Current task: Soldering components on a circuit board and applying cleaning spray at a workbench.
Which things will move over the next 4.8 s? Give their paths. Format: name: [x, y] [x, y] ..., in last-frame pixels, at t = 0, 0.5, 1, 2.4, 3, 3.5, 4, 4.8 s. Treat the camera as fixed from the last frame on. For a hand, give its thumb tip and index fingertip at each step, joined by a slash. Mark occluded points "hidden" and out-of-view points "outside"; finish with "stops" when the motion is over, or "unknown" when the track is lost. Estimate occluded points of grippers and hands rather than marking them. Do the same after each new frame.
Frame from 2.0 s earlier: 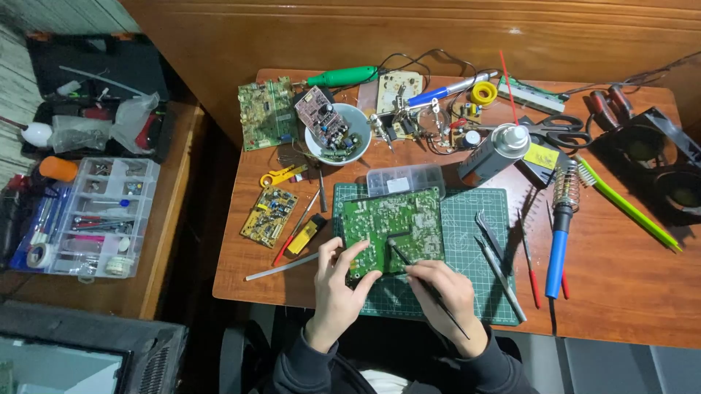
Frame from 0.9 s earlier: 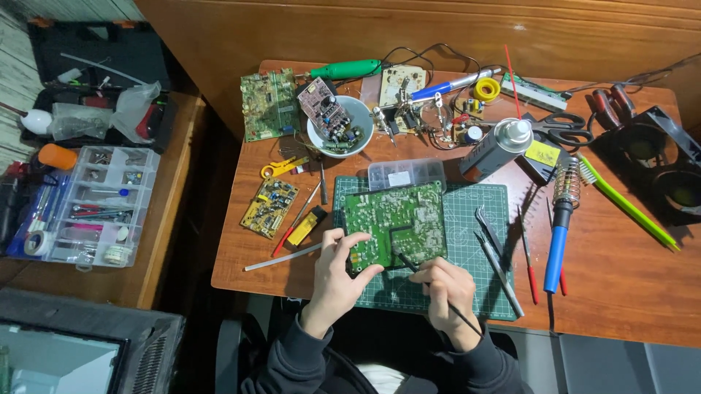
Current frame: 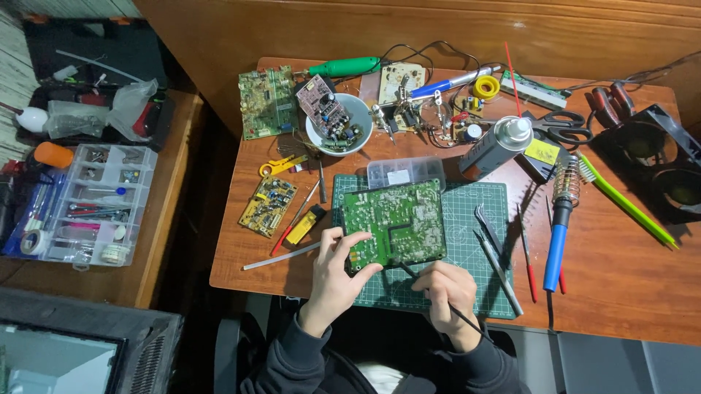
thin black brush: [441, 300] [440, 299] [436, 295] [431, 308] [428, 305] [439, 280] [442, 271] [454, 268]
left hand: [378, 266]/[368, 237] [380, 266]/[369, 237] [379, 266]/[368, 236] [378, 265]/[368, 240] [377, 264]/[365, 237] [377, 266]/[366, 237] [392, 268]/[388, 261] [384, 266]/[394, 257]
right hand: [438, 279]/[415, 291] [426, 276]/[410, 290] [430, 277]/[409, 282] [421, 286]/[407, 294] [407, 285]/[405, 286] [418, 274]/[413, 260] [437, 267]/[423, 263] [451, 263]/[435, 266]

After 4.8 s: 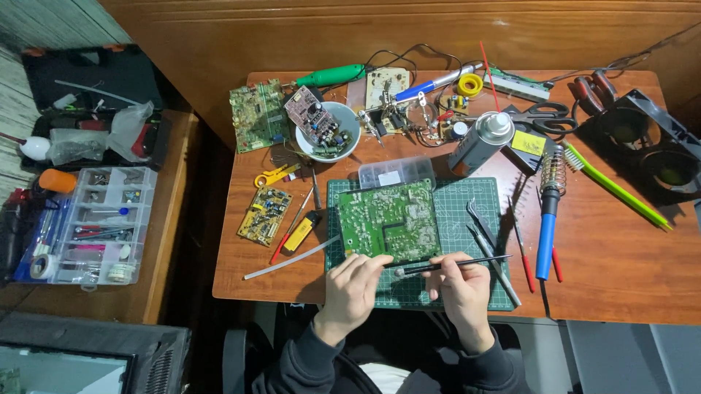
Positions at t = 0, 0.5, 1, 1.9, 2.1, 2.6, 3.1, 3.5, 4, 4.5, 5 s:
thin black brush: [449, 264] [451, 265] [419, 275] [416, 273] [424, 274] [417, 274] [428, 275] [424, 275] [420, 273] [425, 273] [418, 271]
left hand: [380, 266]/[389, 257] [398, 281]/[390, 285] [373, 262]/[359, 245] [368, 265]/[361, 269] [369, 264]/[361, 267] [375, 265]/[365, 259] [375, 265]/[363, 246] [374, 266]/[363, 246] [374, 266]/[360, 239] [375, 266]/[361, 230] [373, 266]/[367, 237]
right hand: [446, 259]/[431, 263] [444, 262]/[431, 269] [402, 269]/[394, 256] [403, 268]/[393, 257] [412, 268]/[402, 260] [407, 267]/[393, 261] [412, 269]/[395, 272] [419, 271]/[402, 276] [410, 268]/[394, 259] [411, 267]/[397, 273] [403, 264]/[389, 260]

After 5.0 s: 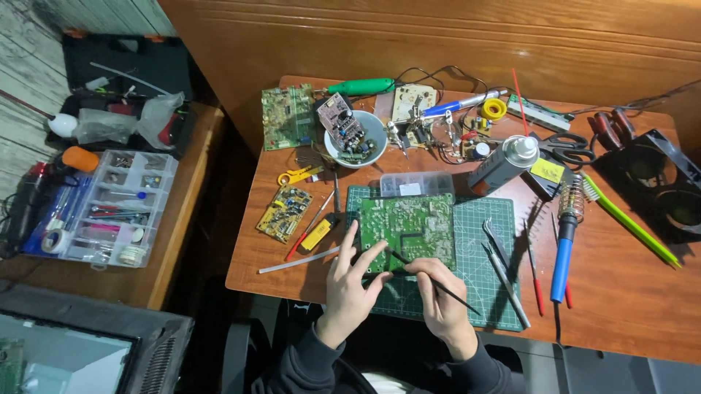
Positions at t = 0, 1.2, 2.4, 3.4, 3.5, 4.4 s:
thin black brush: [435, 282] [441, 290] [437, 303] [507, 279] [502, 280] [476, 275]
left hand: [388, 273]/[386, 244] [389, 274]/[386, 248] [385, 277]/[384, 243] [387, 278]/[380, 237] [387, 280]/[379, 237] [386, 271]/[373, 232]
right hand: [421, 274]/[406, 268] [429, 279]/[410, 278] [423, 295]/[406, 298] [493, 266]/[483, 258] [487, 264]/[481, 255] [474, 261]/[479, 234]

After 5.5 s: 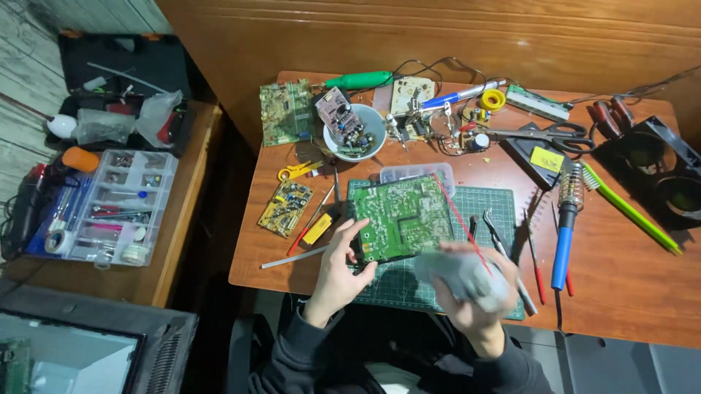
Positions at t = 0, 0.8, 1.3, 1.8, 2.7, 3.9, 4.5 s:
spray can with red straw: [462, 276] [431, 300] [427, 292] [429, 295] [428, 300] [434, 303] [431, 311]
left hand: [374, 263]/[367, 222] [375, 257]/[371, 219] [377, 255]/[367, 215] [369, 256]/[362, 213] [370, 257]/[355, 214] stops
right hand: [435, 274]/[465, 248] [411, 301]/[423, 273] [406, 294]/[412, 260] [410, 297]/[415, 265] [411, 302]/[416, 269] [415, 307]/[421, 274] [413, 315]/[419, 281]

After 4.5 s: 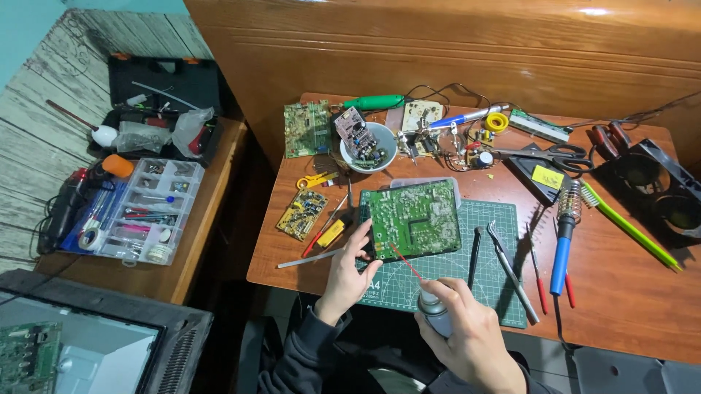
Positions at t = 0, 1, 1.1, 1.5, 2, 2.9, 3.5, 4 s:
spray can with red straw: [437, 313] [445, 319] [445, 318] [505, 255] [495, 192] [500, 171] stops
right hand: [420, 315]/[426, 282] [428, 323]/[435, 288] [427, 321]/[434, 287] [479, 253]/[516, 228] [480, 189]/[515, 159] [487, 171]/[527, 143] [473, 255]/[476, 245] [480, 259]/[490, 243]

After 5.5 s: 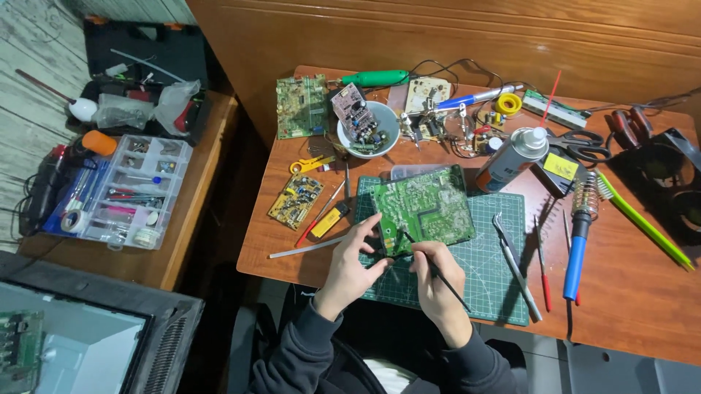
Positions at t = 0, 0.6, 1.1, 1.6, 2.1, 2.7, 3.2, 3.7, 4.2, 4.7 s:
thin black brush: [436, 271] [433, 274] [446, 273] [446, 283] [444, 279] [435, 276] [445, 277] [440, 277] [449, 278] [441, 272]
right hand: [419, 254]/[412, 250] [419, 258]/[406, 252] [432, 258]/[420, 262] [432, 264]/[426, 264] [428, 265]/[424, 264] [422, 263]/[410, 259] [434, 265]/[418, 268] [428, 268]/[413, 265] [439, 269]/[423, 265] [431, 265]/[417, 255]

